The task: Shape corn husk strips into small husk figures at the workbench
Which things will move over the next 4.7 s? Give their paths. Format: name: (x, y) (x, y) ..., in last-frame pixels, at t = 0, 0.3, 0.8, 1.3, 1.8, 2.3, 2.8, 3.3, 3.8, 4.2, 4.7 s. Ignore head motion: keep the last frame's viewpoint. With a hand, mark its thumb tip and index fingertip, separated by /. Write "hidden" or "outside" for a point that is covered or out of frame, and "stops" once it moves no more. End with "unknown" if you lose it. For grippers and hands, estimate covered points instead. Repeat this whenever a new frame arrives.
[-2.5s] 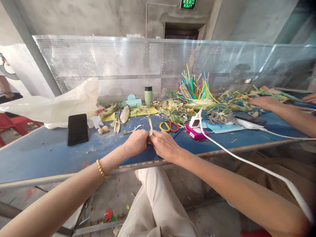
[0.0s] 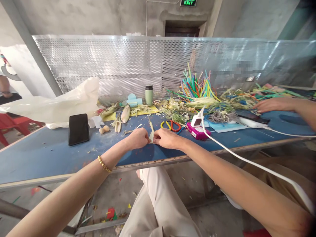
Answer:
left hand: (148, 141)/(147, 145) (148, 142)/(146, 144) (148, 143)/(145, 144) (148, 143)/(146, 143) (149, 143)/(146, 142) (147, 141)/(150, 144) (147, 141)/(153, 143) (148, 142)/(151, 145) (148, 142)/(151, 144) stops
right hand: (155, 142)/(155, 143) (155, 142)/(155, 143) (156, 143)/(155, 144) (155, 142)/(155, 141) (161, 145)/(156, 147) (157, 143)/(157, 146) stops

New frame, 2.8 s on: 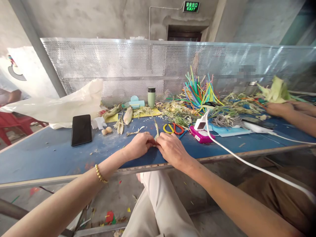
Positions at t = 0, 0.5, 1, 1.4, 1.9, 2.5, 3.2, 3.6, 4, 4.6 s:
left hand: (150, 144)/(156, 146) (150, 145)/(154, 148) (150, 145)/(153, 147) (150, 145)/(152, 147) (154, 145)/(151, 146) (155, 146)/(153, 146) (154, 145)/(152, 145) (156, 146)/(153, 145) (150, 146)/(154, 147) (150, 143)/(152, 146)
right hand: (159, 143)/(158, 146) (159, 145)/(159, 146) (159, 144)/(160, 146) (157, 146)/(159, 146) (159, 145)/(160, 146) (163, 141)/(161, 145) (162, 150)/(162, 155) (164, 146)/(162, 151) (160, 145)/(160, 149) (161, 142)/(161, 146)

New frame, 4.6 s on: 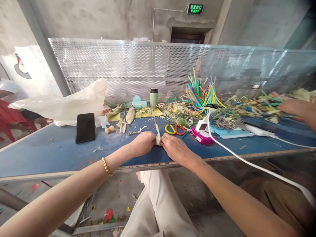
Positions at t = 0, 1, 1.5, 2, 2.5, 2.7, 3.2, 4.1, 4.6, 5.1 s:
left hand: (152, 143)/(154, 146) (153, 144)/(153, 147) (153, 146)/(151, 145) (152, 143)/(153, 145) (148, 148)/(152, 151) (152, 145)/(152, 149) (154, 144)/(156, 148) (155, 145)/(157, 150) (152, 148)/(156, 151) (152, 139)/(154, 143)
right hand: (163, 142)/(162, 146) (161, 144)/(161, 146) (160, 146)/(162, 147) (163, 144)/(162, 148) (166, 147)/(164, 152) (162, 145)/(163, 149) (162, 144)/(162, 147) (163, 144)/(163, 145) (165, 147)/(162, 151) (163, 140)/(163, 143)

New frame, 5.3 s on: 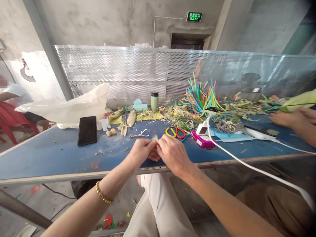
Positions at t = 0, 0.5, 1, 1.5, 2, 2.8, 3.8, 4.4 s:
pale corn husk strip: (155, 139) (152, 133) (148, 118) (157, 114) (154, 116) (153, 117) (158, 127) (158, 127)
left hand: (160, 142)/(157, 151) (150, 137)/(147, 143) (146, 126)/(143, 130) (153, 118)/(152, 122) (153, 120)/(154, 123) (153, 119)/(155, 117) (153, 126)/(155, 124) (155, 125)/(154, 129)
right hand: (160, 142)/(160, 147) (165, 132)/(164, 134) (173, 133)/(174, 130) (163, 113)/(162, 115) (153, 117)/(155, 119) (152, 117)/(154, 119) (153, 122)/(156, 124) (155, 120)/(153, 121)

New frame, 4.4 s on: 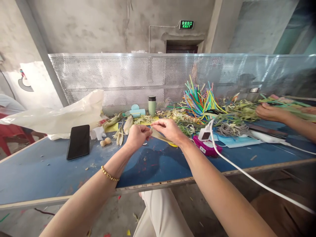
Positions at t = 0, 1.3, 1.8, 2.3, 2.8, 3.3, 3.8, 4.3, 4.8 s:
pale corn husk strip: (156, 134) (155, 135) (155, 135) (145, 125) (145, 119) (141, 113) (142, 107) (147, 110) (146, 110)
yellow and red handled scissors: (174, 144) hidden hidden (175, 141) (173, 134) (168, 125) (160, 132) stops
left hand: (153, 131)/(151, 136) (152, 133)/(150, 139) (151, 132)/(152, 137) (142, 124)/(141, 125) (141, 123)/(137, 123) (137, 121)/(134, 121) (138, 116)/(136, 117) (143, 117)/(141, 118) (142, 118)/(141, 119)
right hand: (152, 127)/(150, 127) (150, 129)/(150, 130) (151, 128)/(152, 131) (171, 136)/(174, 135) (169, 132)/(172, 134) (166, 118)/(164, 127) (149, 132)/(149, 132) (148, 134)/(148, 131) (148, 135)/(148, 132)

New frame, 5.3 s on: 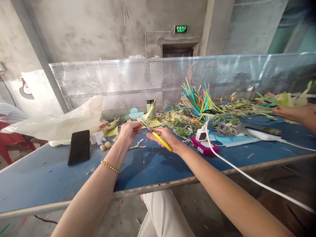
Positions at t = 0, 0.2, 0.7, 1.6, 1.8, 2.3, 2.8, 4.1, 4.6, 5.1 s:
pale corn husk strip: (146, 115) (146, 116) (147, 116) (131, 121) (133, 122) (134, 121) (140, 128) (150, 118) (147, 121) (149, 118)
yellow and red handled scissors: (156, 135) (156, 135) (155, 136) (165, 132) (157, 135) (172, 132) (181, 134) stops
thin frayed husk tie: (137, 145) (137, 145) (137, 145) (137, 145) (137, 145) (137, 145) (137, 145) (146, 132) (147, 132) (139, 123)
left hand: (142, 123)/(141, 123) (142, 123)/(140, 123) (142, 123)/(141, 123) (136, 122)/(133, 124) (136, 123)/(134, 124) (137, 123)/(135, 125) (139, 131)/(140, 133) (148, 133)/(147, 132) (149, 134)/(147, 132) (143, 128)/(140, 127)
right hand: (147, 136)/(146, 135) (146, 137)/(146, 135) (147, 137)/(146, 136) (163, 131)/(162, 128) (161, 136)/(156, 131) (174, 130)/(174, 128) (141, 129)/(139, 129) (151, 119)/(151, 121) (148, 122)/(149, 123) (150, 120)/(151, 121)

